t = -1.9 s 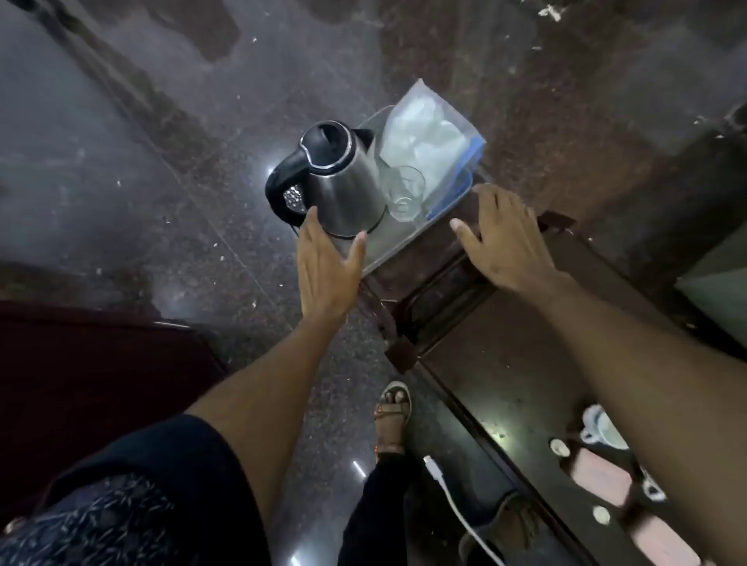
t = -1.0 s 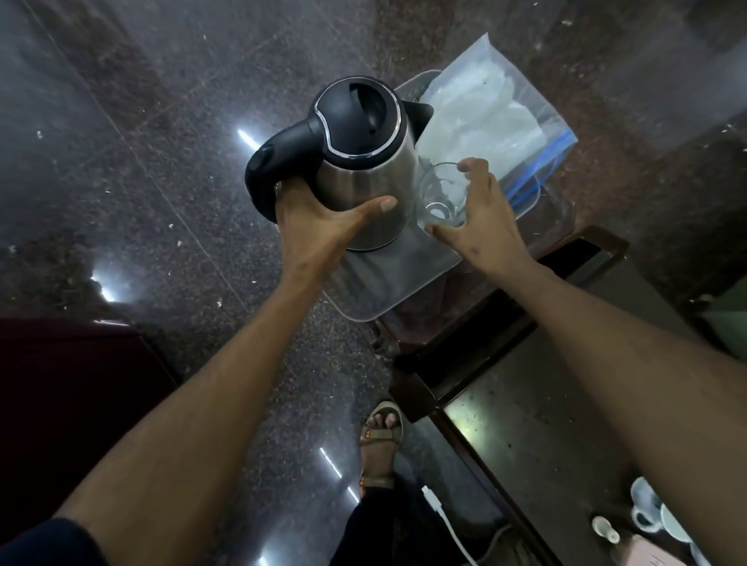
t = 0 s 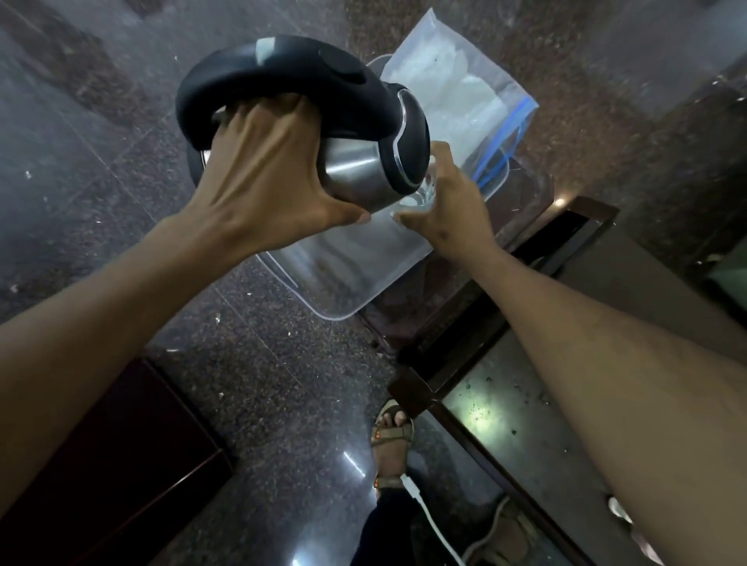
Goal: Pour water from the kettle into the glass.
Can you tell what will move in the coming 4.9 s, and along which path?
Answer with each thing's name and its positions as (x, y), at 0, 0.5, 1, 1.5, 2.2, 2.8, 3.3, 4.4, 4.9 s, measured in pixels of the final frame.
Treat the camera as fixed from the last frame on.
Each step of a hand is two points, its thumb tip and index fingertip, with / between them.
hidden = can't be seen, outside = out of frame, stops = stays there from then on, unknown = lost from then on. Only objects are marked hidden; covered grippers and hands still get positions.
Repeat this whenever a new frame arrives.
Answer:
steel kettle with black handle: (321, 140) (325, 123) (315, 110) (310, 103) (314, 104) (313, 105) (317, 114) (303, 177) (303, 177)
clear drinking glass: (418, 193) (418, 195) (415, 189) (413, 187) (415, 195) (416, 195) (415, 190) (411, 181) (494, 148)
left hand: (370, 205)/(329, 103) (373, 196)/(347, 77) (358, 192)/(340, 74) (354, 178)/(344, 53) (351, 179)/(357, 55) (351, 184)/(350, 69) (358, 191)/(324, 84) (345, 257)/(266, 224) (502, 229)/(467, 135)
right hand: (396, 215)/(422, 156) (398, 211)/(423, 157) (399, 214)/(426, 156) (398, 214)/(426, 155) (399, 215)/(422, 157) (399, 216)/(424, 158) (400, 216)/(426, 156) (396, 216)/(426, 154) (473, 193)/(536, 116)

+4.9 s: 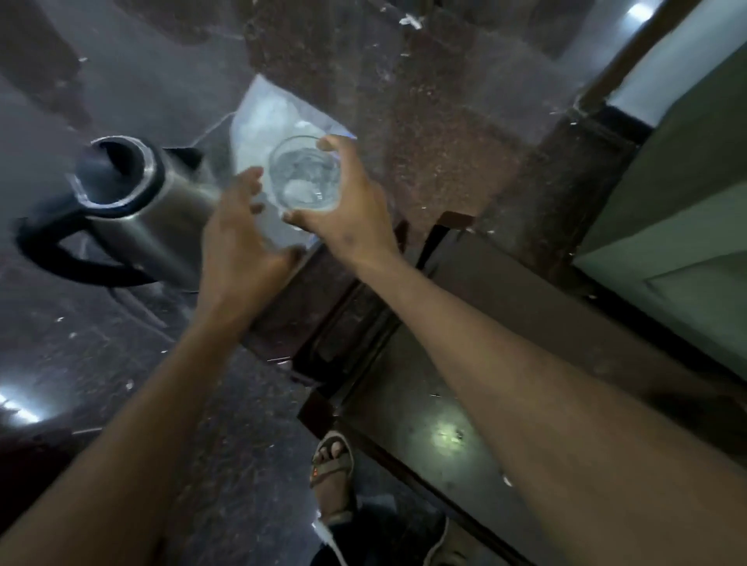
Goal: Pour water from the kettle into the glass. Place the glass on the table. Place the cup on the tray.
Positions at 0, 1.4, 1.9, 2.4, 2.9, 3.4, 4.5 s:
clear drinking glass: (305, 176) (637, 382) stops
small white cup: hidden (567, 442) (567, 442) (561, 439) (545, 381) (309, 162) (535, 430)
left hand: (313, 240)/(268, 168) (629, 401)/(635, 365) (580, 400)/(597, 350) (535, 455)/(552, 421) (515, 392)/(534, 350) (282, 172)/(308, 126) (508, 432)/(531, 403)
right hand: (285, 214)/(326, 148) (625, 408)/(663, 376) (654, 425)/(700, 379) (562, 478)/(575, 424) (543, 410)/(552, 375) (299, 187)/(322, 149) (534, 455)/(539, 414)

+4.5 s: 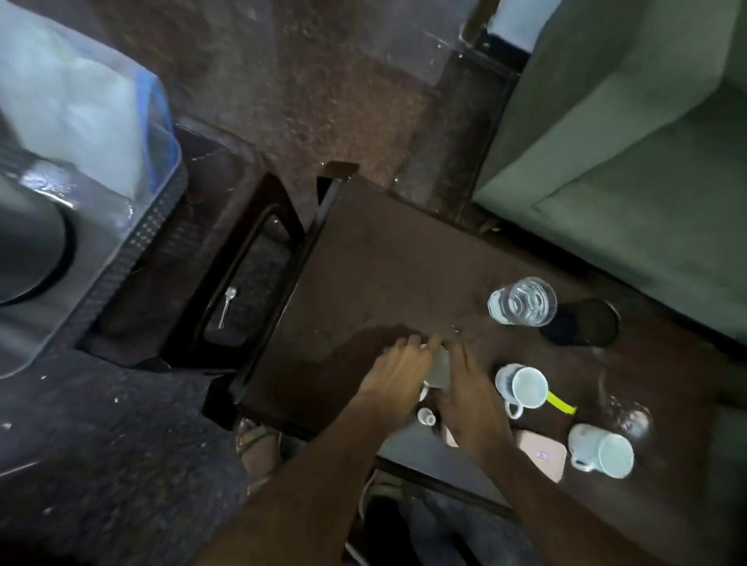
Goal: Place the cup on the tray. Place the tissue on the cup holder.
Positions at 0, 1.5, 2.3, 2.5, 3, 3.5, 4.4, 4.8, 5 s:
clear zip bag with blue seal: (82, 111) (320, 173) (361, 330) (361, 329) (356, 333) (349, 334) (364, 294) (381, 264) (393, 267)
white tissue: hidden hidden hidden hidden hidden hidden (660, 311) (609, 338) (601, 335)
left hand: (412, 377)/(431, 344) (256, 140)/(222, 78) (338, 334)/(303, 294) (354, 350)/(314, 301) (358, 363)/(311, 311) (360, 364)/(310, 312) (376, 318)/(327, 278) (395, 280)/(339, 248) (397, 285)/(349, 250)
right hand: (437, 393)/(438, 353) (343, 163)/(352, 163) (420, 288)/(404, 286) (422, 291)/(402, 290) (387, 300)/(379, 303) (366, 330)/(374, 318) (677, 304)/(682, 286) (633, 323)/(633, 319) (628, 318)/(626, 312)

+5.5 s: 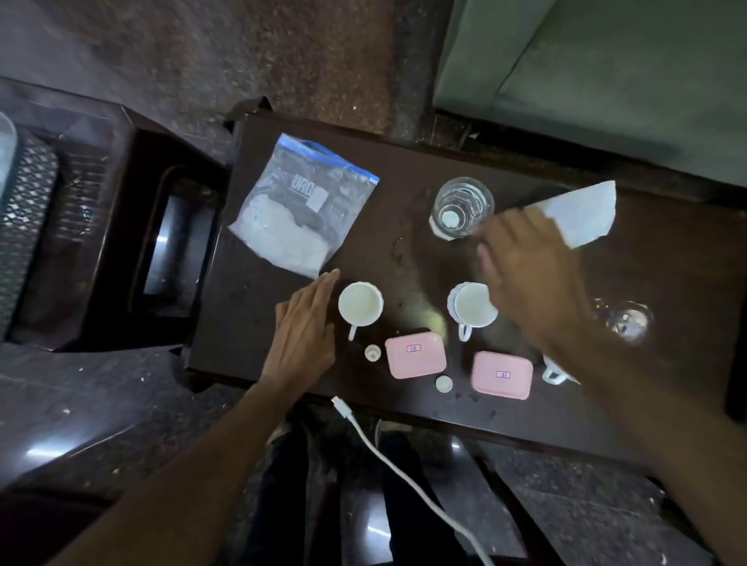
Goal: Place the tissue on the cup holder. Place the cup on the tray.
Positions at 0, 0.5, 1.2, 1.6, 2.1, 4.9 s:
small white cup: (361, 305) (365, 301) outside outside outside outside
small white cup: (472, 306) (472, 306) (472, 306) (472, 306) (472, 306) (99, 95)
left hand: (324, 331)/(331, 270) (352, 327)/(359, 283) outside outside outside (49, 114)/(56, 40)
right hand: (491, 248)/(487, 236) (369, 323)/(373, 282) outside outside outside (41, 89)/(68, 49)

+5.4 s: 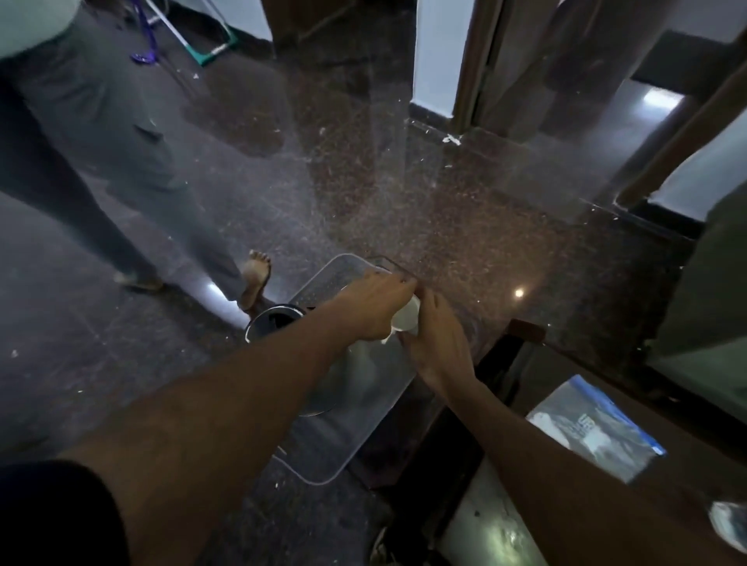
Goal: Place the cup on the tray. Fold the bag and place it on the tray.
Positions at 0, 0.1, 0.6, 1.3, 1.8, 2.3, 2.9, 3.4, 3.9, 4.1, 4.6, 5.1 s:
small white cup: (405, 315) (402, 322) (386, 320) hidden hidden hidden (376, 309) (376, 309) hidden hidden hidden hidden
white mug: hidden hidden hidden outside outside outside outside (492, 309) (419, 326) (420, 330) (425, 359) (404, 332)
left hand: (391, 327)/(404, 294) (386, 330)/(402, 300) (374, 311)/(387, 302) (550, 420)/(557, 402) outside outside outside (477, 324)/(479, 287) (403, 323)/(413, 301) (407, 330)/(416, 305) (402, 361)/(423, 330) (523, 454)/(540, 423)
right hand: (395, 328)/(410, 299) (397, 330)/(408, 304) (384, 334)/(395, 304) outside/(709, 559) outside outside outside (477, 330)/(497, 296) (407, 337)/(430, 310) (417, 346)/(432, 311) (448, 368)/(455, 342) outside

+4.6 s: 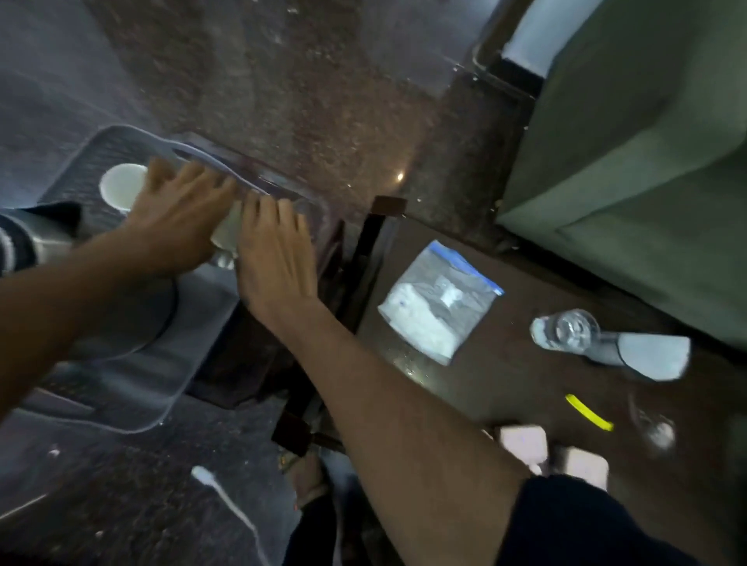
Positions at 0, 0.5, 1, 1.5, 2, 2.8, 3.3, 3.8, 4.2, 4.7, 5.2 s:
white mug: (228, 231) (186, 207) stops
clear zip bag with blue seal: (440, 301) (440, 301) (452, 286) (425, 330) (412, 323) (408, 339) (416, 348) (417, 340) (420, 343) (409, 353) (409, 360)
left hand: (195, 240)/(212, 194) (349, 302)/(361, 267) (424, 313)/(404, 274) (411, 390)/(379, 357) (412, 376)/(376, 345) (418, 363)/(397, 326) (400, 335)/(387, 297) (400, 337)/(388, 300) (401, 330)/(393, 293) (383, 330)/(385, 307) (375, 350)/(388, 323)
right hand: (246, 234)/(250, 199) (449, 395)/(469, 365) (467, 306)/(467, 276) (384, 345)/(360, 325) (406, 278)/(398, 246) (424, 323)/(416, 310) (419, 347)/(408, 325) (396, 345)/(406, 309) (425, 335)/(435, 304) (412, 332)/(414, 315) (424, 356)/(414, 342)

